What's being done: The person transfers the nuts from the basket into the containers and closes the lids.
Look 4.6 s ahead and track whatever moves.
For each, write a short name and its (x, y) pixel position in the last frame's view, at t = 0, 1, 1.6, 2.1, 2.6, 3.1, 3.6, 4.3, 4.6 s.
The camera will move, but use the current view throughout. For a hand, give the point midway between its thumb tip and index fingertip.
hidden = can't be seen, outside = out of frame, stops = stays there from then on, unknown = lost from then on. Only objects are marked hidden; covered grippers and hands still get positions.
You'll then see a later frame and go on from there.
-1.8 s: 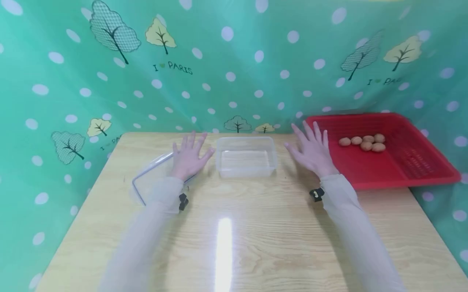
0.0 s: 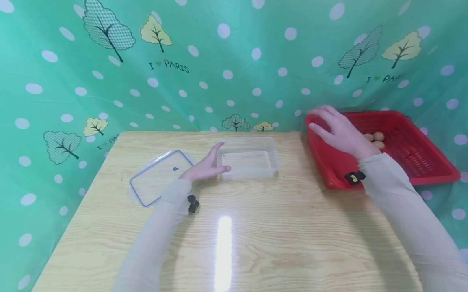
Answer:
brown walnut: hidden hidden hidden (325, 145) (324, 143) (320, 133) (322, 128) (310, 128) (301, 130)
right hand: (308, 119) (317, 130) (317, 139) unknown

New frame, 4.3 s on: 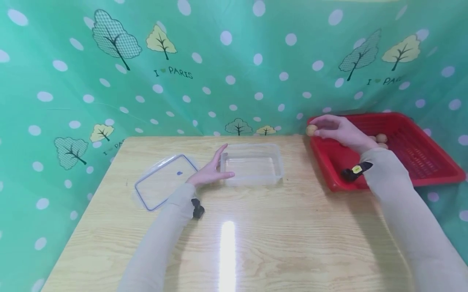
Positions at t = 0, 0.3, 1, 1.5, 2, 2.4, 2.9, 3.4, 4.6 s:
brown walnut: (312, 130) (303, 132) (270, 146) (250, 156) (237, 159) (238, 159) (236, 161) (229, 159) (229, 162)
right hand: (312, 127) (302, 131) (268, 144) (247, 156) (234, 159) (234, 158) (231, 161) (227, 160) (244, 152)

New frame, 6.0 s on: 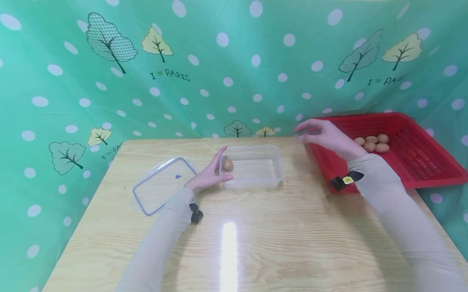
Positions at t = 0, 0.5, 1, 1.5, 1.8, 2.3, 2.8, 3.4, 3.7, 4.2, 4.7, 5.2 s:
brown walnut: (346, 143) (346, 143) (346, 143) (346, 143) (346, 143) (346, 143) (338, 146) (339, 140) (338, 136) (333, 129) (325, 128) (307, 131)
right hand: (297, 134) (316, 127) (331, 129) (339, 133) (345, 134) (347, 142) (337, 149) (337, 140) (338, 135) (333, 127) (324, 125) (305, 129)

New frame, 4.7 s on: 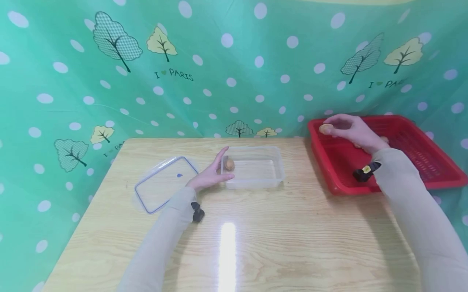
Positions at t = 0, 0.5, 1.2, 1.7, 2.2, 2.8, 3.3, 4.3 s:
brown walnut: (326, 129) (309, 132) (277, 146) (260, 157) (249, 161) (240, 165) stops
right hand: (325, 126) (306, 130) (273, 145) (255, 158) (243, 160) (239, 163) (243, 167) (251, 163)

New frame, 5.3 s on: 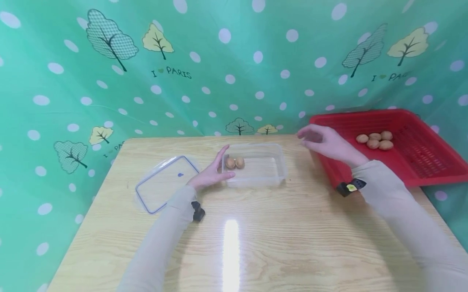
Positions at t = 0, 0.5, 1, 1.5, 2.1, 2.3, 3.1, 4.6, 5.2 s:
brown walnut: (373, 144) (373, 144) (373, 144) (373, 144) (373, 144) (373, 144) hidden (352, 141) (345, 136)
right hand: (299, 139) (327, 127) (346, 122) (360, 125) (371, 132) (372, 134) unknown

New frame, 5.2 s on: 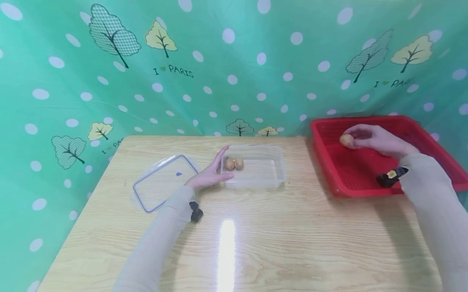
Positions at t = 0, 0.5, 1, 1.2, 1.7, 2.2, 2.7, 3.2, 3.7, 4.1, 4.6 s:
brown walnut: (347, 140) (333, 131) (303, 140) (290, 146) (263, 156) (254, 159) (249, 164) stops
right hand: (347, 140) (333, 129) (301, 140) (289, 146) (262, 156) (250, 159) (246, 163) (251, 163) (250, 165) (248, 163) (253, 162)

